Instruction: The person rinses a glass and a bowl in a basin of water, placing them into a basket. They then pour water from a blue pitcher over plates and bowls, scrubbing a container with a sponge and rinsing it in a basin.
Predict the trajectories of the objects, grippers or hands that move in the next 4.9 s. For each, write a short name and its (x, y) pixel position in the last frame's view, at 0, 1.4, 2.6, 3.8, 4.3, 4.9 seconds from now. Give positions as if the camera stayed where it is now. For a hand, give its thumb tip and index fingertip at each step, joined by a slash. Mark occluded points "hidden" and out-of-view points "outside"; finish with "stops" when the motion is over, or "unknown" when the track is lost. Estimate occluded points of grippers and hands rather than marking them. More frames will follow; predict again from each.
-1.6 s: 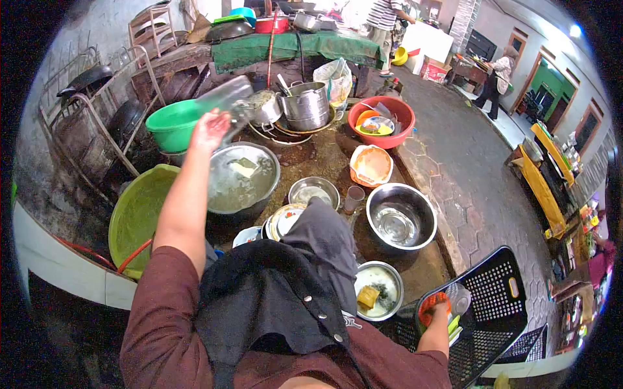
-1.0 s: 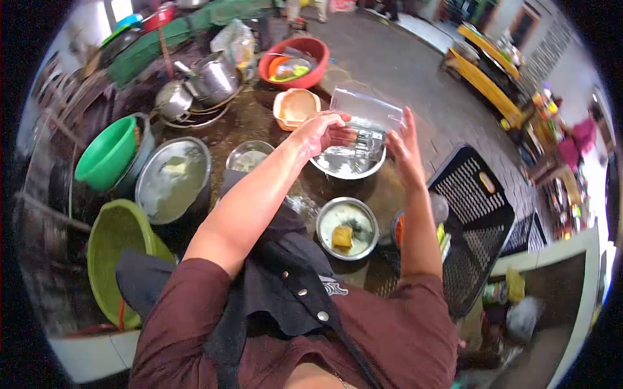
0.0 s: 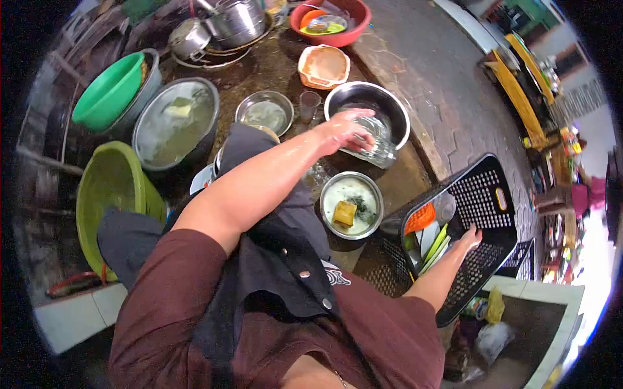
clear plastic tumbler: hidden hidden hidden (86, 191) (111, 164) (171, 117)
left hand: (369, 134)/(372, 117) (54, 169)/(58, 162) (112, 234)/(117, 237) (79, 206)/(86, 192) (112, 199)/(115, 202) (143, 219)/(143, 223)
right hand: (473, 223)/(480, 229) (454, 222)/(463, 232) (292, 62)/(298, 38) (86, 203)/(80, 176) (114, 164)/(113, 141) (174, 115)/(175, 93)

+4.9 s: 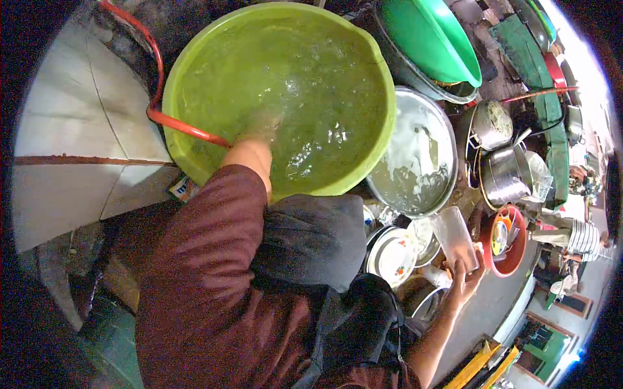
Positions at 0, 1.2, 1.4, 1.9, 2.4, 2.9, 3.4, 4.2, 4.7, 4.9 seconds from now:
clear plastic tumbler: (455, 239) (447, 235) (451, 239) (492, 274) outside outside hidden hidden hidden hidden
clear glass mug: hidden hidden hidden (344, 50) (379, 24) (514, 252) (439, 387) outside outside outside
metal spoon: hidden hidden hidden hidden hidden hidden (427, 378) (407, 386) outside outside
left hand: (276, 126)/(268, 124) (317, 115)/(311, 109) (325, 95)/(324, 97) (339, 37)/(359, 52) (384, 20)/(390, 31) (521, 250)/(511, 245) (448, 388)/(441, 384) outside outside/(408, 388) outside
right hand: (461, 263)/(480, 252) (454, 257)/(472, 244) (454, 261)/(478, 247) (485, 292)/(512, 286) outside outside outside outside (346, 373)/(353, 373) (345, 375)/(349, 373)

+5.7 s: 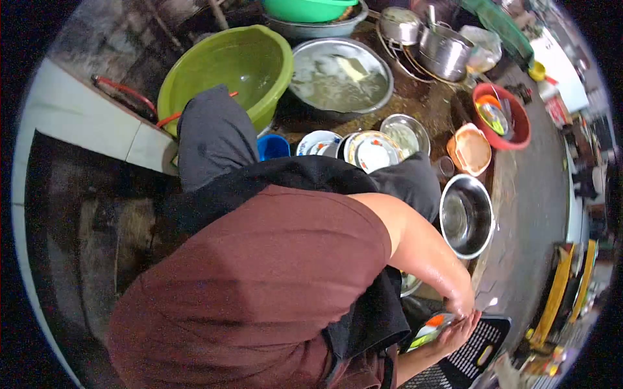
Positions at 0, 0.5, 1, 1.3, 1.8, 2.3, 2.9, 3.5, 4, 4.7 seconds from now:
metal spoon: hidden hidden hidden hidden hidden hidden hidden (463, 212) (499, 315) hidden
left hand: (456, 319)/(458, 316) (368, 52)/(367, 47) (245, 82)/(243, 81) (255, 95)/(251, 96) (273, 91)/(267, 95) (262, 58)/(261, 65) (362, 96)/(362, 93) (453, 204)/(454, 201) (362, 124)/(360, 123) (272, 145)/(272, 146)
right hand: (468, 319)/(476, 312) (437, 326)/(438, 327) (473, 270)/(477, 274) (477, 220)/(478, 219) (471, 204)/(471, 204) (462, 216)/(465, 214) (466, 215)/(469, 207) (462, 220)/(465, 215) (486, 330)/(486, 328) (430, 321)/(432, 319)

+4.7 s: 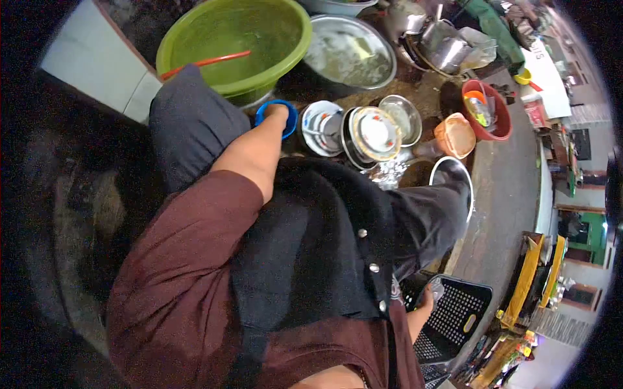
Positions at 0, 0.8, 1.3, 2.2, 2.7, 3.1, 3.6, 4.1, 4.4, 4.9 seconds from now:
blue plastic pitcher with handle: (276, 117) (278, 107) (338, 69) (246, 29) (343, 20) (401, 131) (414, 147) (420, 142) (425, 142) (439, 126)
left hand: (276, 111)/(274, 112) (276, 111)/(276, 108) (328, 89)/(328, 84) (302, 109)/(302, 109) (352, 111)/(352, 111) (366, 146)/(372, 142) (363, 147)/(362, 145) (365, 152)/(366, 150) (367, 156)/(368, 154) (387, 147)/(388, 145)
right hand: (420, 290)/(420, 288) (450, 164)/(458, 151) (330, 119)/(341, 114) (266, 43)/(276, 47) (383, 47)/(386, 57) (423, 159)/(429, 161) (428, 178)/(433, 177) (428, 174)/(436, 172) (429, 174)/(437, 170) (442, 160)/(444, 158)

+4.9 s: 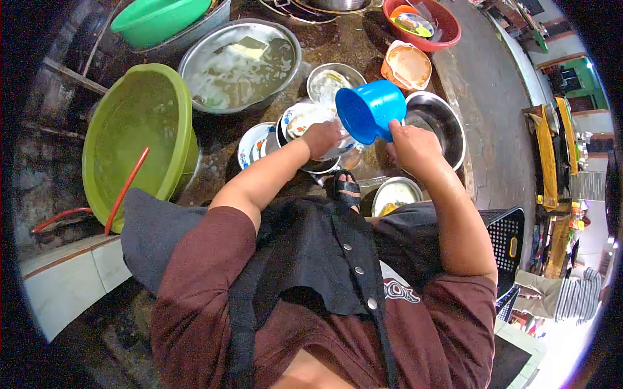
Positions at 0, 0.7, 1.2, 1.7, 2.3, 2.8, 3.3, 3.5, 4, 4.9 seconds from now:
blue plastic pitcher with handle: (370, 111) (387, 84) (248, 59) (137, 115) (124, 126) (298, 100) (352, 157) (354, 154) (349, 150) (351, 140)
white plate with red flowers: (313, 124) (300, 89) (125, 84) (131, 167) (154, 153) stops
left hand: (335, 141)/(336, 138) (311, 92)/(303, 95) (118, 91)/(119, 97) (140, 160)/(139, 157) (136, 139)/(142, 135) (295, 124)/(300, 126) (326, 152)/(325, 148) (336, 157)/(337, 152) (330, 150)/(330, 146) (301, 152)/(299, 148)
right hand: (398, 140)/(400, 135) (410, 123)/(409, 116) (304, 98)/(293, 81) (165, 131)/(162, 123) (147, 121)/(154, 123) (359, 131)/(357, 123) (388, 175)/(388, 166) (390, 174)/(389, 164) (386, 174)/(390, 160) (383, 166)/(386, 151)

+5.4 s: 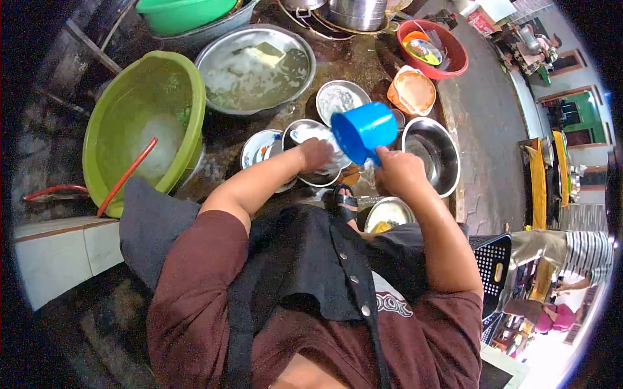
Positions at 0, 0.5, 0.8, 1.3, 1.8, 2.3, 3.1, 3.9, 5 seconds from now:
blue plastic pitcher with handle: (364, 130) (395, 99) (358, 72) (164, 87) (157, 116) (210, 74) (360, 172) (368, 151) (189, 72)
white bowl with blue flowers: (321, 144) (311, 116) (225, 50) (143, 125) (148, 151) (148, 151) (148, 151) (148, 151) hidden
small white dish: hidden (320, 153) (320, 153) (320, 153) (320, 153) (320, 153) (327, 148) (333, 161) (127, 115)
left hand: (323, 159)/(324, 157) (314, 113)/(311, 106) (205, 53)/(199, 47) (144, 124)/(144, 122) (165, 133)/(165, 137) (217, 77)/(228, 80) (318, 173)/(320, 169) (341, 164)/(341, 157) (143, 117)/(138, 117)
right hand: (387, 166)/(386, 159) (410, 145)/(411, 129) (382, 123)/(386, 96) (199, 108)/(194, 99) (170, 128)/(176, 119) (260, 77)/(263, 75) (390, 193)/(390, 186) (390, 179)/(393, 165) (236, 114)/(222, 96)

